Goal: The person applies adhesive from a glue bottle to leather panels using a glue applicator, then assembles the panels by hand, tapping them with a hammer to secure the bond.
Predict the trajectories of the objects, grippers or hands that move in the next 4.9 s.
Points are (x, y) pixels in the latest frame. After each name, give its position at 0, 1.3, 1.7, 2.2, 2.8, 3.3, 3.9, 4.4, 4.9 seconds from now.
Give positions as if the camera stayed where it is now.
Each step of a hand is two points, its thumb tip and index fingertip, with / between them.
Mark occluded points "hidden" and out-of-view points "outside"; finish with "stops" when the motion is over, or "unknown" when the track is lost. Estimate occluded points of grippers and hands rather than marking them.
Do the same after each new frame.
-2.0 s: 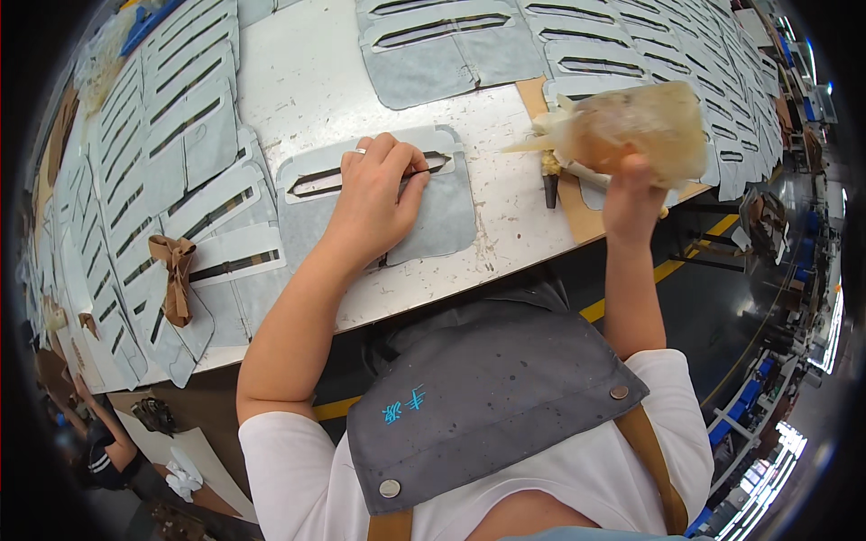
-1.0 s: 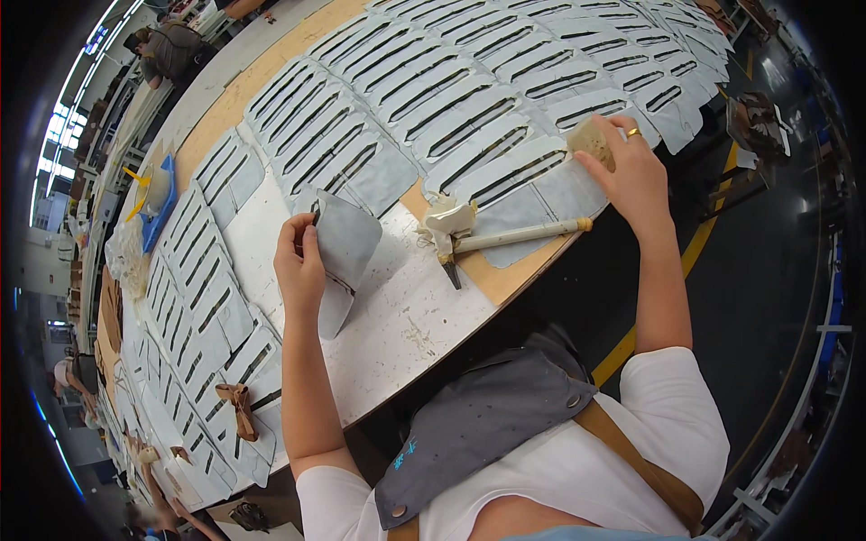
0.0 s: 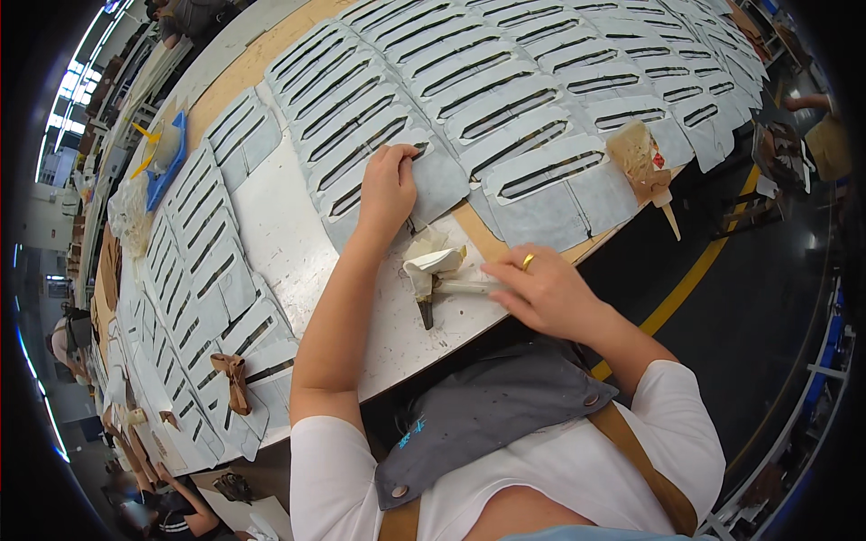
hammer with cloth-wrapped head: (457, 284) (489, 278) (489, 278) (481, 283) (515, 248) stops
grey slotted leather panel: (250, 145) (250, 145) (250, 145) (250, 148) (337, 316) (377, 345) stops
left hand: (408, 161)/(413, 152) (341, 243)/(342, 231) (271, 192)/(267, 182) (261, 169)/(260, 158) (366, 347)/(367, 314) (423, 330)/(415, 308) (423, 330)/(409, 305) (415, 327)/(411, 297) (408, 322)/(404, 296)
right hand: (506, 289)/(499, 265) (552, 240)/(536, 209) (556, 239)/(543, 206) (505, 301)/(492, 279) (446, 266)/(432, 248) (428, 290)/(400, 260) (419, 293)/(395, 270) (450, 311)/(426, 299) (446, 312)/(426, 299)

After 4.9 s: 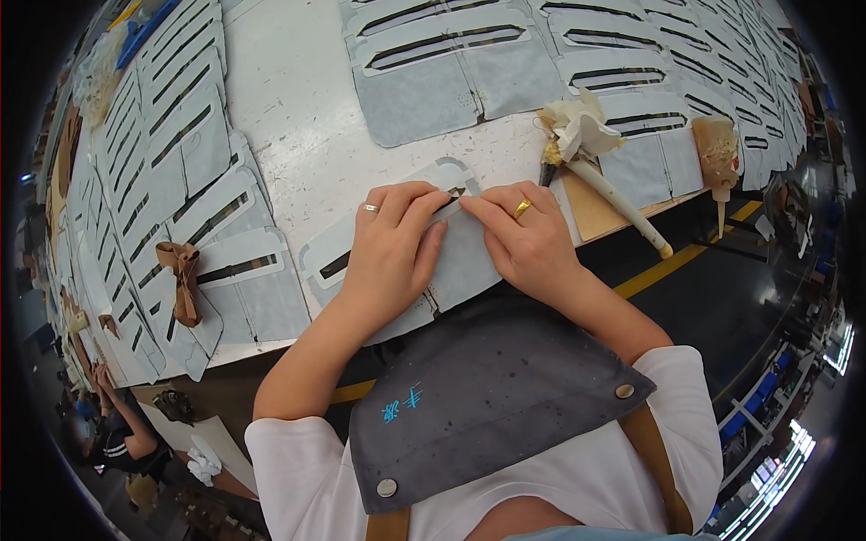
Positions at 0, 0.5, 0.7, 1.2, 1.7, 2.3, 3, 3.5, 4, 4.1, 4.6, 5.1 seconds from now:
grey slotted leather panel: (403, 250) (400, 247) (400, 250) (403, 255) (394, 263) (373, 266) (377, 265) (384, 256) (372, 265) (368, 266) (365, 268) (387, 247)
left hand: (437, 227)/(446, 194) (431, 227)/(456, 194) (433, 227)/(453, 190) (429, 230)/(456, 195) (339, 249)/(331, 216) (333, 244)/(330, 235) (332, 273)/(341, 258) (333, 280)/(336, 269) (333, 293)/(338, 279) (334, 292)/(337, 279) (333, 289)/(333, 278) (441, 246)/(441, 210)
right hand: (488, 226)/(472, 204) (490, 227)/(471, 205) (492, 222)/(475, 196) (494, 211)/(478, 182) (393, 274)/(362, 258) (394, 274)/(357, 260) (392, 266)/(343, 256) (390, 265)/(342, 252) (393, 276)/(356, 264) (397, 276)/(354, 271) (397, 269)/(351, 275) (410, 176)/(382, 162)

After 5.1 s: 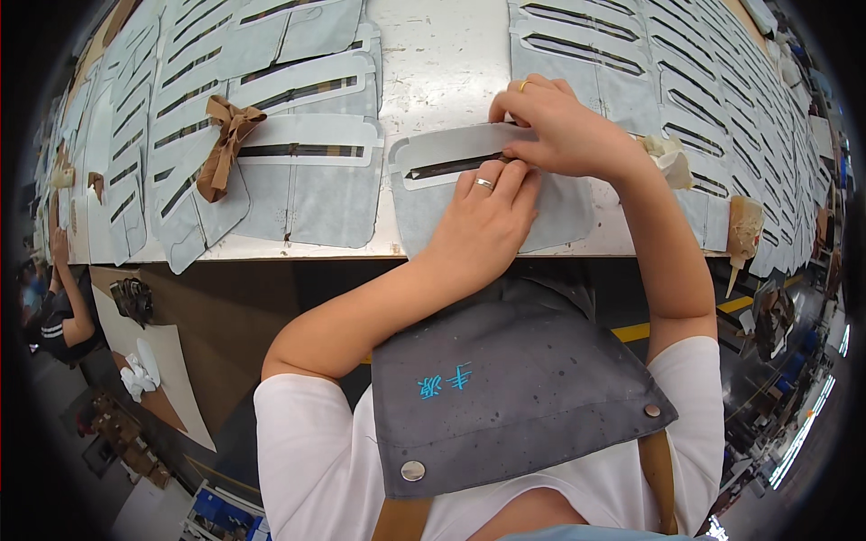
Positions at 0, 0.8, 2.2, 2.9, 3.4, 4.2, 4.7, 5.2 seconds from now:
hammer with cloth-wrapped head: (668, 173) (668, 173) (668, 173) (668, 173) (668, 173) (668, 173) (666, 203) (644, 142)
grey slotted leather panel: (492, 189) (478, 183) (479, 188) (474, 190) (477, 189) (474, 190) (493, 175) (498, 172)
left hand: (518, 216)/(534, 183) (501, 167)/(508, 134) (451, 183)/(461, 163) (447, 200)/(467, 177) (443, 193)/(471, 170) (387, 226)/(398, 204) (424, 228)/(445, 205) (449, 217)/(474, 190)
right hand: (518, 142)/(499, 118) (559, 161)/(554, 136) (500, 181)/(491, 162) (504, 196)/(481, 185) (533, 181)/(520, 164) (483, 206)/(463, 180) (675, 211)/(693, 193) (652, 191)/(657, 148)

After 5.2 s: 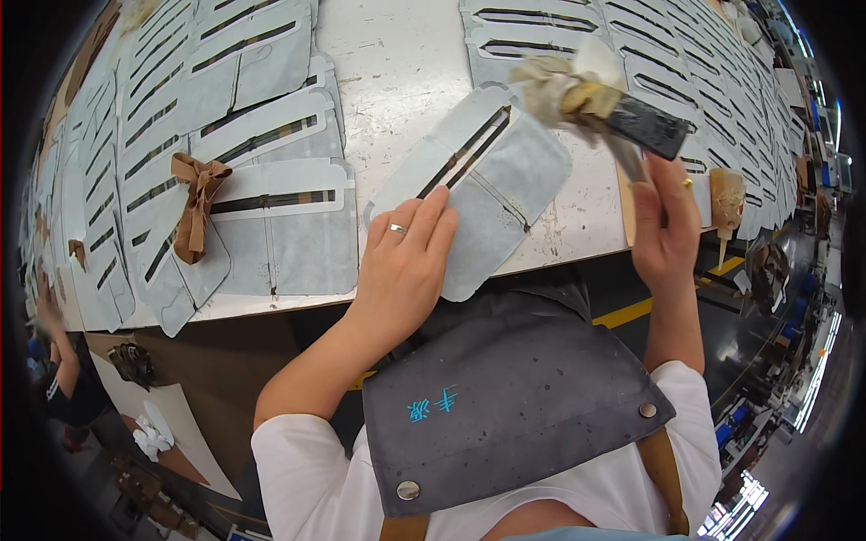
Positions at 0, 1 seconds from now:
hammer with cloth-wrapped head: (618, 139) (624, 174)
left hand: (429, 244)/(450, 213) (432, 173)/(423, 139)
right hand: (632, 186)/(632, 143) (637, 198)/(633, 168)

